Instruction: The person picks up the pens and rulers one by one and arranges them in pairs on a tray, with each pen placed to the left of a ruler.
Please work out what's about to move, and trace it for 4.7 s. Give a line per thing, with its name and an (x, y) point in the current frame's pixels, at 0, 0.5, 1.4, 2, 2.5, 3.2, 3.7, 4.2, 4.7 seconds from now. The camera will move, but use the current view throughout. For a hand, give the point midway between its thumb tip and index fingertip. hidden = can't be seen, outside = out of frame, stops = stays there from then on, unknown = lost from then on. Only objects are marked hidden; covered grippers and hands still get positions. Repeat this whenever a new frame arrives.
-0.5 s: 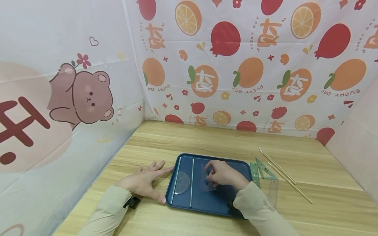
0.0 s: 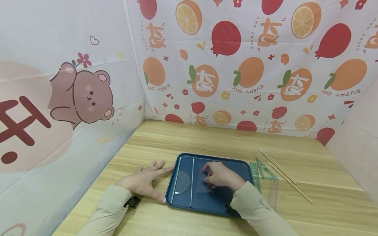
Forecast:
right hand: (193, 177) (191, 178) (189, 179) (190, 180) (190, 180) (189, 180) (189, 181) (194, 179) (204, 177)

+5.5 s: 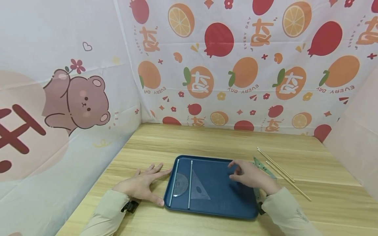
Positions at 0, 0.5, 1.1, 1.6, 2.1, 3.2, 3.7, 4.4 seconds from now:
right hand: (219, 174) (230, 171) (244, 169) (255, 167) (263, 168) (270, 171) (271, 172) (274, 177)

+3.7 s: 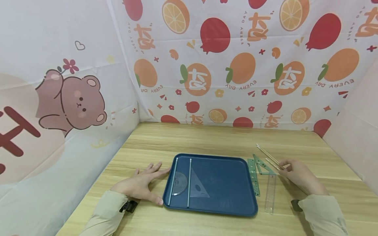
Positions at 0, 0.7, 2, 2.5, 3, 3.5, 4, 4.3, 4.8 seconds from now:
thin wooden pencil: (279, 170) (282, 173) (280, 172) (280, 172) (281, 173) (279, 173) (277, 172) (273, 171) (267, 171)
right hand: (270, 169) (273, 174) (274, 173) (274, 173) (271, 171) (269, 166) (267, 162) (264, 162) (258, 161)

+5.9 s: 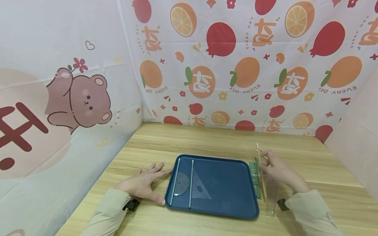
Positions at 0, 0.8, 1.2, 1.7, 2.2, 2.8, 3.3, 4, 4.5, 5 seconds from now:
thin wooden pencil: (262, 172) (251, 172) (244, 175) (236, 176) (232, 178) (225, 180) (220, 181) (214, 184) (213, 184) (211, 185)
right hand: (251, 162) (240, 163) (233, 164) (226, 165) (221, 166) (214, 167) (209, 167) (202, 171) (199, 171) (199, 173)

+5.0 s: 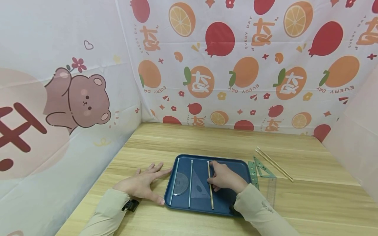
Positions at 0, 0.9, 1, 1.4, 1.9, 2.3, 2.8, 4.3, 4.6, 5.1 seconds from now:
right hand: (198, 172) (198, 175) (199, 175) (200, 176) (204, 176) (211, 176) (218, 176) (243, 170) (247, 170) (254, 172)

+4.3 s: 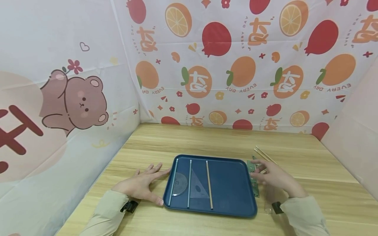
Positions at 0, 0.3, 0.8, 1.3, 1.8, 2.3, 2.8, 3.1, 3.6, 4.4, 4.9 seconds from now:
clear straight ruler: (268, 197) (268, 197) (268, 197) (268, 197) (269, 196) (269, 195) (270, 195) (270, 195) (269, 194) (273, 193) (274, 190)
right hand: (241, 169) (245, 169) (252, 171) (261, 176) (262, 181) (261, 180) (262, 180) (262, 180) (262, 179) (263, 175) (262, 173)

